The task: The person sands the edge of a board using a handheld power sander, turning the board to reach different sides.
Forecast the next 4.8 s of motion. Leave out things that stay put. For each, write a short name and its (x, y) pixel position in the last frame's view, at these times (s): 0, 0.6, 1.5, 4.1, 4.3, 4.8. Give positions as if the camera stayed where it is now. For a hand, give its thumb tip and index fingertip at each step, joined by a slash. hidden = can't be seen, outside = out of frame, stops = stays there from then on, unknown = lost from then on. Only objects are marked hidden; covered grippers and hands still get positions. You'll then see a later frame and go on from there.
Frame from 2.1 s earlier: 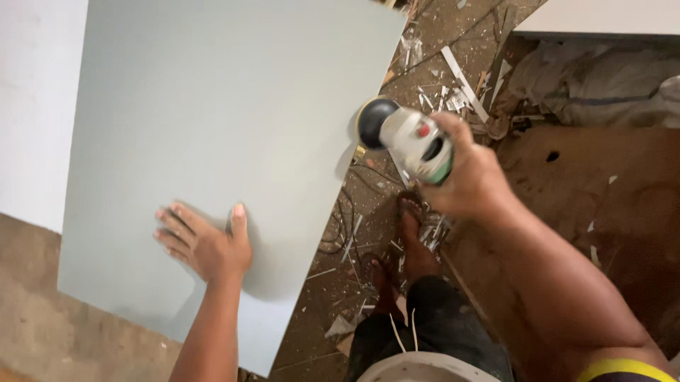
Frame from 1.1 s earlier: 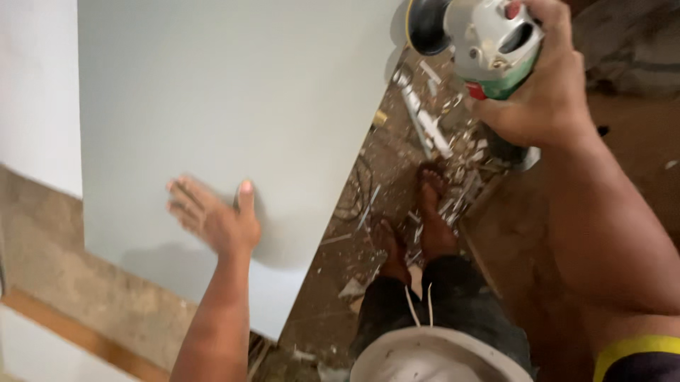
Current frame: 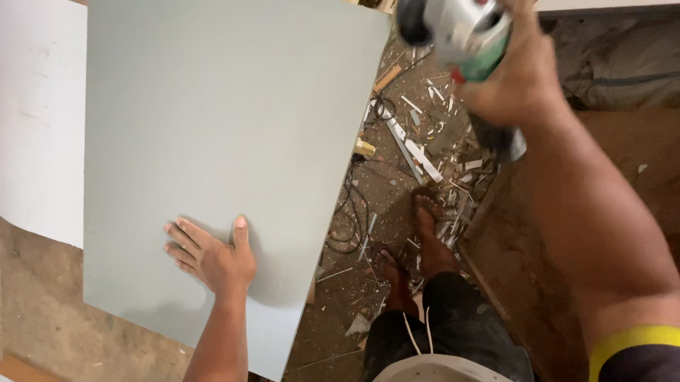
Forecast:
green and silver power sander: (476, 51) (418, 174) (374, 256) outside (332, 369) (393, 205)
left hand: (238, 219)/(176, 225) (239, 210)/(174, 217) (243, 212)/(178, 215) (275, 237)/(244, 211) (263, 243)/(196, 208) (259, 251)/(191, 214)
right hand: (455, 87)/(490, 18) (409, 194)/(423, 137) (389, 283)/(377, 227) outside/(316, 374) (344, 380)/(329, 345) (401, 238)/(403, 173)

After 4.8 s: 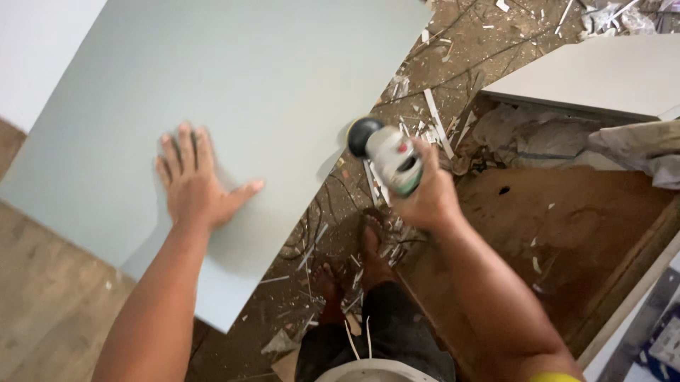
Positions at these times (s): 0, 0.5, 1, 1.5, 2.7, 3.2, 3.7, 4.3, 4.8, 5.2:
grey rectangular board: (228, 101) (228, 101) (228, 101) (182, 162) (117, 158) (115, 236) stops
green and silver power sander: (397, 167) (491, 55) (482, 165) (528, 166) (435, 294) (304, 321) (248, 343) (287, 284) (376, 192) (392, 169)
left hand: (261, 181)/(198, 127) (251, 185)/(195, 142) (375, 215)/(343, 208) (199, 293)/(185, 296) (111, 221)/(80, 211) (128, 218)/(78, 219) (134, 209)/(89, 207) (127, 219)/(64, 218) (136, 226)/(62, 228) (138, 222)/(70, 225)
right hand: (397, 197)/(413, 140) (472, 76)/(510, 26) (463, 181)/(490, 147) (505, 187)/(544, 143) (406, 313)/(454, 269) (301, 346)/(311, 294) (265, 363)/(248, 316) (286, 309)/(296, 259) (361, 213)/(391, 164) (377, 186)/(404, 143)

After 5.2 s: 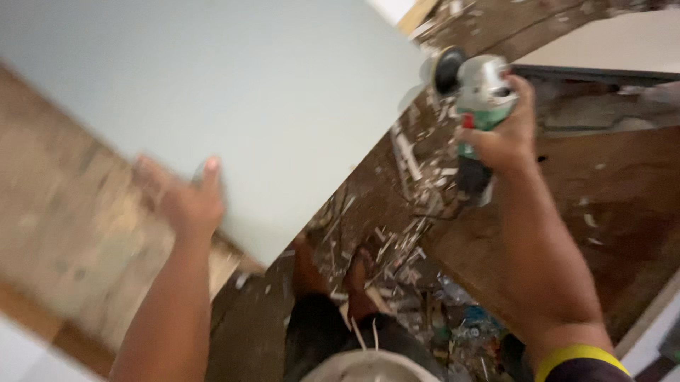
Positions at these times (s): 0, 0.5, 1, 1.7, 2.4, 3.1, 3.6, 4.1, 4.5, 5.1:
green and silver power sander: (483, 108) (393, 206) (295, 318) (345, 249) (486, 106) (426, 172) (309, 299) (316, 301) (338, 265) (452, 146)
left hand: (211, 160)/(141, 160) (206, 153)/(138, 156) (211, 150)/(151, 149) (203, 151)/(137, 153) (203, 160)/(135, 159) (204, 153)/(135, 153) (211, 153)/(150, 153) (213, 149)/(147, 150) (204, 153)/(135, 154) (201, 163)/(133, 165)
right hand: (463, 128)/(503, 78) (383, 228)/(403, 177) (317, 340)/(294, 288) (355, 279)/(356, 218) (464, 133)/(509, 83) (412, 191)/(441, 144) (313, 331)/(320, 270) (322, 325)/(323, 274) (344, 287)/(348, 238) (439, 169)/(469, 118)

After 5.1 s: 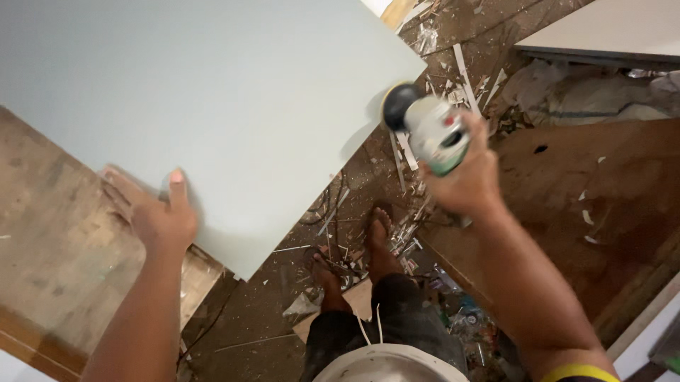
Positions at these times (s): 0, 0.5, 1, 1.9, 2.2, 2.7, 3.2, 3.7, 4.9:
grey rectangular board: (207, 69) (207, 69) (207, 69) (207, 69) (207, 69) (207, 69) (205, 71) (211, 57) (272, 132)
green and silver power sander: (440, 143) (484, 105) (412, 178) (296, 315) (302, 300) (344, 247) (437, 146) (487, 143) (500, 194)
left hand: (174, 169)/(102, 173) (170, 175)/(103, 175) (177, 162)/(106, 163) (190, 153)/(126, 157) (186, 154)/(117, 157) (178, 164)/(105, 161) (171, 172)/(101, 177) (168, 171)/(99, 180) (290, 286)/(236, 285)
right hand: (426, 169)/(458, 114) (459, 125)/(505, 73) (398, 197)/(424, 153) (302, 342)/(302, 287) (313, 323)/(310, 272) (346, 268)/(355, 219) (425, 175)/(458, 115) (463, 165)/(507, 116) (481, 211)/(516, 172)

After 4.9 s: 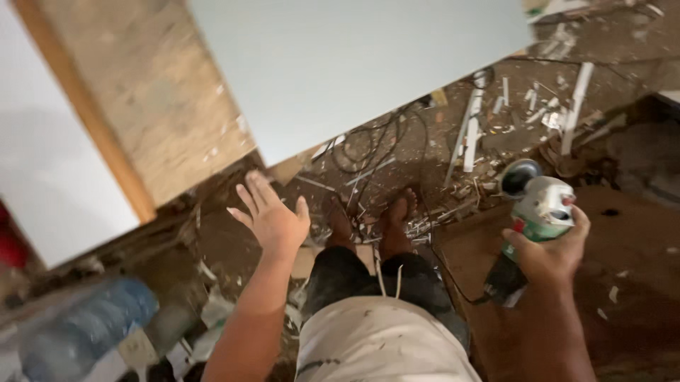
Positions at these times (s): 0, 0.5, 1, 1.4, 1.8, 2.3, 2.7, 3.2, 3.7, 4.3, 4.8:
grey rectangular board: (351, 32) (351, 32) (269, 4) outside (285, 21) outside (297, 77) stops
green and silver power sander: (539, 221) (553, 230) (567, 248) (567, 241) (561, 250) (506, 265) (410, 250) (311, 226) (320, 210) (482, 136) outside
left hand: (302, 197)/(261, 171) (364, 142)/(368, 132) (291, 151)/(301, 151) (300, 142)/(295, 144) (244, 186)/(230, 140) (226, 81)/(219, 94) (255, 74)/(238, 57) (284, 57)/(240, 27) (277, 56)/(227, 21) (282, 85)/(233, 37) (278, 89)/(229, 42)
right hand: (509, 227)/(569, 208) (522, 232)/(588, 211) (535, 254)/(605, 229) (536, 253)/(603, 226) (530, 262)/(597, 236) (472, 272)/(540, 255) (381, 262)/(435, 234) (310, 253)/(327, 205) (323, 235)/(339, 190) (461, 166)/(514, 116) (663, 71)/outside

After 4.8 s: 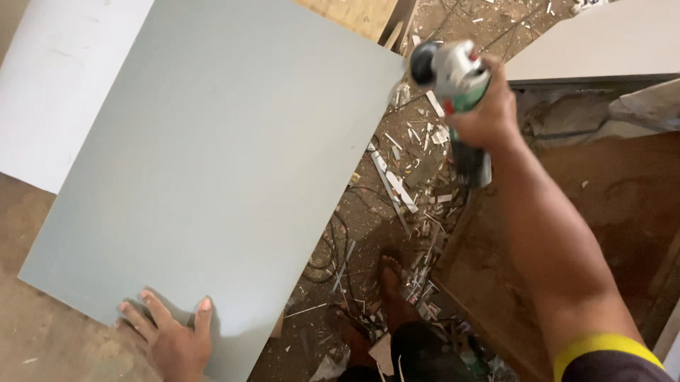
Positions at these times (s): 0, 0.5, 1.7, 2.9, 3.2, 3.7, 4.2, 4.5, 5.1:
green and silver power sander: (463, 93) (444, 131) outside (321, 357) (362, 292) outside outside outside (355, 292)
left hand: (204, 303)/(140, 296) (207, 293)/(146, 289) (203, 277)/(159, 274) (203, 280)/(152, 278) (204, 281)/(153, 279) (202, 285)/(164, 277) (204, 282)/(164, 275) (205, 280)/(157, 276) (214, 291)/(149, 285)
right hand: (449, 121)/(477, 62) (430, 157)/(451, 103) outside outside/(327, 325) (357, 316)/(364, 278) outside/(307, 362) outside outside/(306, 367) (354, 319)/(362, 268)

